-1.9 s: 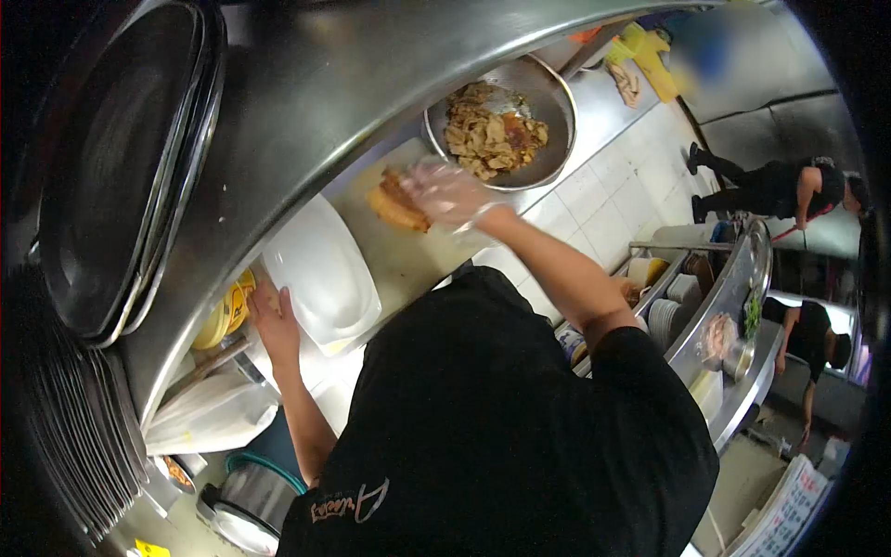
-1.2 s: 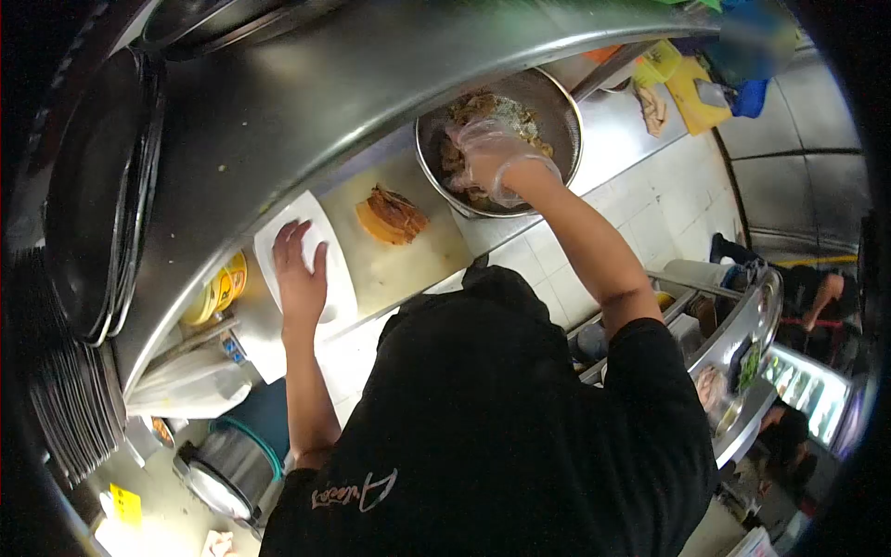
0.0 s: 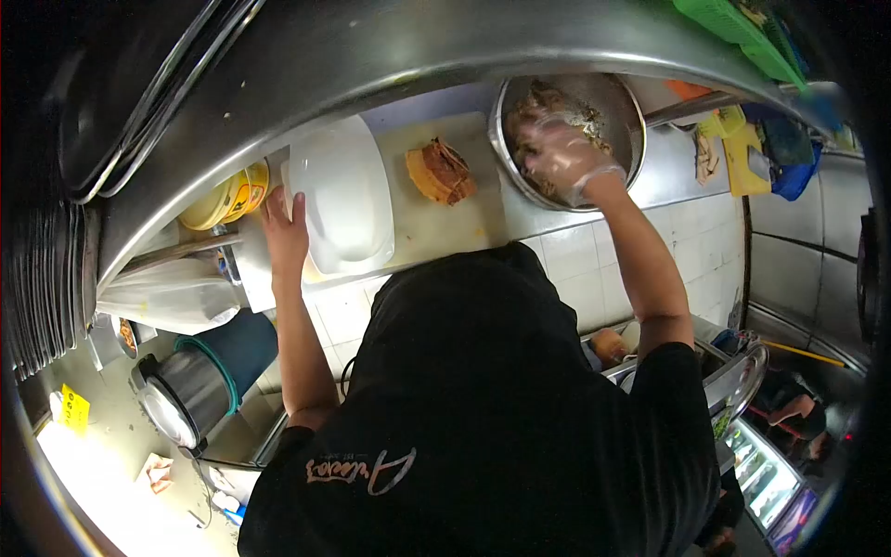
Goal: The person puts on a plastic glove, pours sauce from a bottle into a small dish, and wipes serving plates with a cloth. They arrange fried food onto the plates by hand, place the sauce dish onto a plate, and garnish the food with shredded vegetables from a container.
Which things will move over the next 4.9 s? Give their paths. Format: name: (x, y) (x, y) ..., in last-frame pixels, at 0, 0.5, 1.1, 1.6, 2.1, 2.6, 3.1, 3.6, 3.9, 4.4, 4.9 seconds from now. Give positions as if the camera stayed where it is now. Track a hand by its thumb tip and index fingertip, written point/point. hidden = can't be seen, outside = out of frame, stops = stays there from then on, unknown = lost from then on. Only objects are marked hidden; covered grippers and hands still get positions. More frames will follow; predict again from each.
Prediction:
bunch of fried meat pieces: (535, 145) (397, 169) (344, 198) stops
left hand: (299, 197)/(281, 187) (296, 197)/(301, 169) (316, 201)/(314, 180) (363, 170)/(361, 150) (299, 197)/(291, 180) (319, 189)/(315, 170) (535, 169)/(537, 152) (536, 152)/(540, 138) (532, 141)/(532, 112) (324, 207)/(309, 184) (332, 228)/(317, 199)
right hand: (533, 162)/(525, 128) (394, 164)/(383, 148) (555, 128)/(555, 98) (551, 120)/(548, 92) (510, 131)/(509, 95) (399, 166)/(385, 137) (605, 173)/(606, 172) (602, 170)/(602, 165) (572, 150)/(566, 137) (540, 124)/(539, 114) (369, 175)/(361, 179)

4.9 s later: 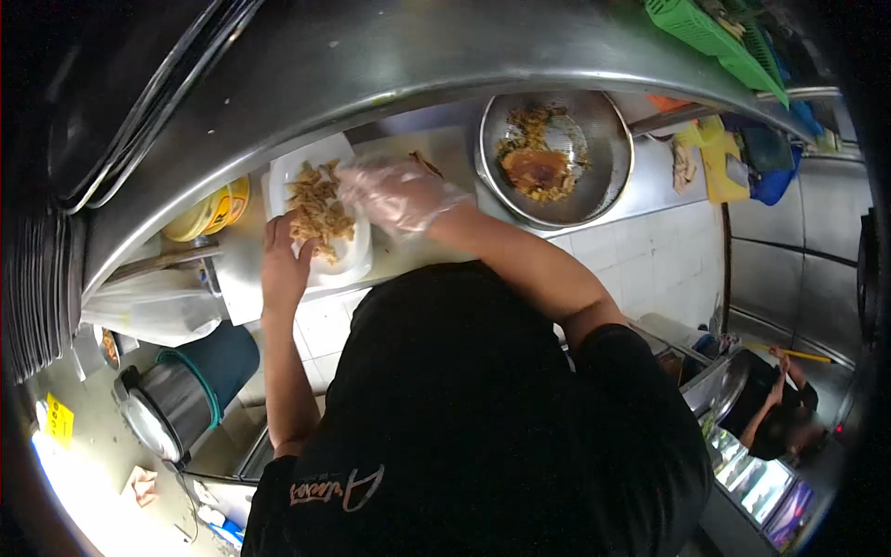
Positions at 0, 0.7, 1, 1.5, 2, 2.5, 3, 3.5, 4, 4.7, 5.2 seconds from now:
white oblong serving plate: (322, 212) (322, 212) (322, 212) (322, 212) (309, 214) (315, 214) (303, 263) (259, 407) (253, 471) (307, 518) (306, 520)
bunch of fried meat pieces: (320, 209) (320, 209) (320, 209) (320, 209) (310, 218) (314, 217) (302, 266) (261, 411) (263, 476) (308, 518) (305, 520)
left hand: (312, 241)/(298, 212) (318, 204)/(314, 184) (310, 212)/(305, 194) (292, 206)/(291, 188) (264, 227)/(260, 214) (283, 248)/(278, 250) (286, 308)/(284, 306) (267, 432)/(266, 429) (272, 496)/(274, 493) (331, 524)/(336, 524) (323, 519)/(328, 518)
right hand: (348, 189)/(340, 192) (561, 119)/(564, 113) (589, 163)/(588, 155) (550, 179)/(560, 158) (345, 166)/(351, 158) (333, 166)/(337, 159) (308, 218)/(296, 210) (237, 385)/(229, 387) (250, 495)/(244, 497) (250, 531)/(251, 532) (250, 505)/(248, 498)

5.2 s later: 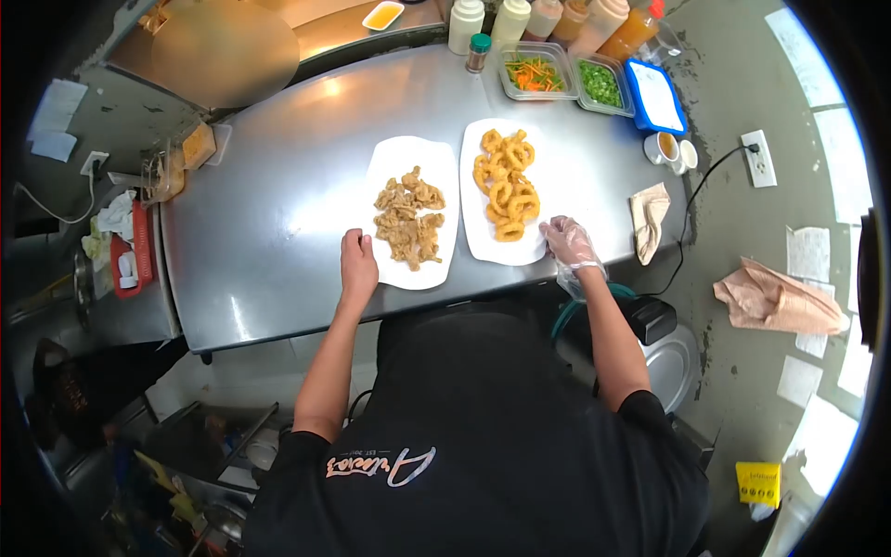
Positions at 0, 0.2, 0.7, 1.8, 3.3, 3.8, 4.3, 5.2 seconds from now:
bunch of fried meat pieces: (409, 219) (431, 222) stops
small white dish of orange sauce: (383, 15) (383, 15) (383, 15) (384, 47) (404, 168) (413, 168) stops
pinch of shredded carrot and greens: hidden hidden hidden hidden hidden hidden (534, 79) (539, 46)
left hand: (366, 237)/(361, 234) (382, 243)/(377, 243) (374, 209)/(368, 201) (377, 179)/(387, 152) (380, 206)/(386, 184) (314, 276)/(310, 255) (398, 405)/(396, 399) (398, 391)/(398, 385)
right hand: (543, 227)/(551, 225) (549, 219)/(551, 222) (543, 131)/(537, 120) (397, 49)/(370, 33) (423, 180)/(406, 153) (556, 70)/(550, 67) (547, 71)/(546, 67) (556, 49)/(556, 44)

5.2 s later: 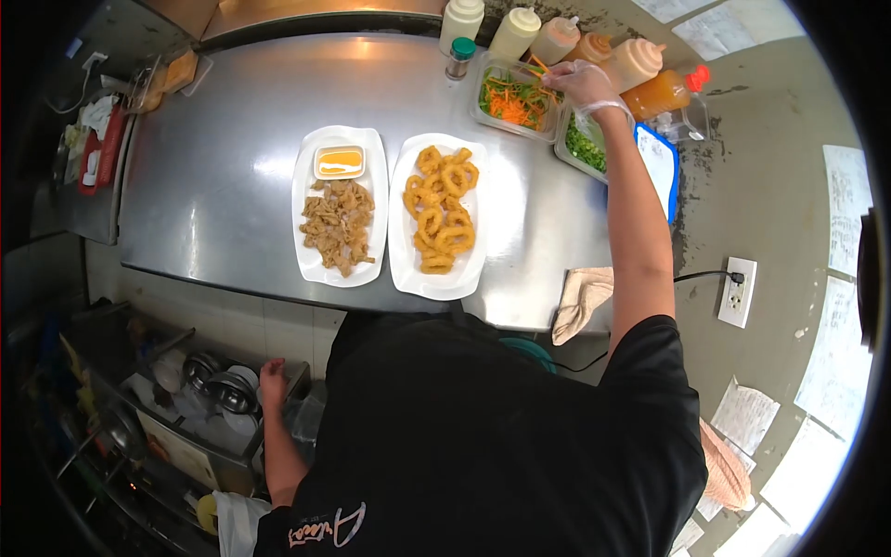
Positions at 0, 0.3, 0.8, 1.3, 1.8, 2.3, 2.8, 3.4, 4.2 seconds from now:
pinch of shredded carrot and greens: (540, 72) (542, 64) (409, 142) (334, 217) stops
pinch of shredded carrot and greens: hidden hidden hidden hidden hidden (516, 93) (533, 66) (445, 214) hidden
left hand: (280, 366)/(282, 360) (283, 364)/(286, 358) (288, 363)/(291, 357) (297, 384)/(300, 380) (274, 394)/(276, 390) (261, 383)/(261, 379) (252, 363)/(254, 359) (249, 370)/(251, 366) (179, 323)/(184, 321)
right hand: (547, 80)/(553, 76) (547, 75)/(555, 71) (401, 165)/(408, 157) (323, 219)/(317, 209) (426, 158)/(431, 142) (525, 95)/(527, 90) (547, 74)/(547, 76) (459, 190)/(461, 182) (347, 212)/(355, 210)

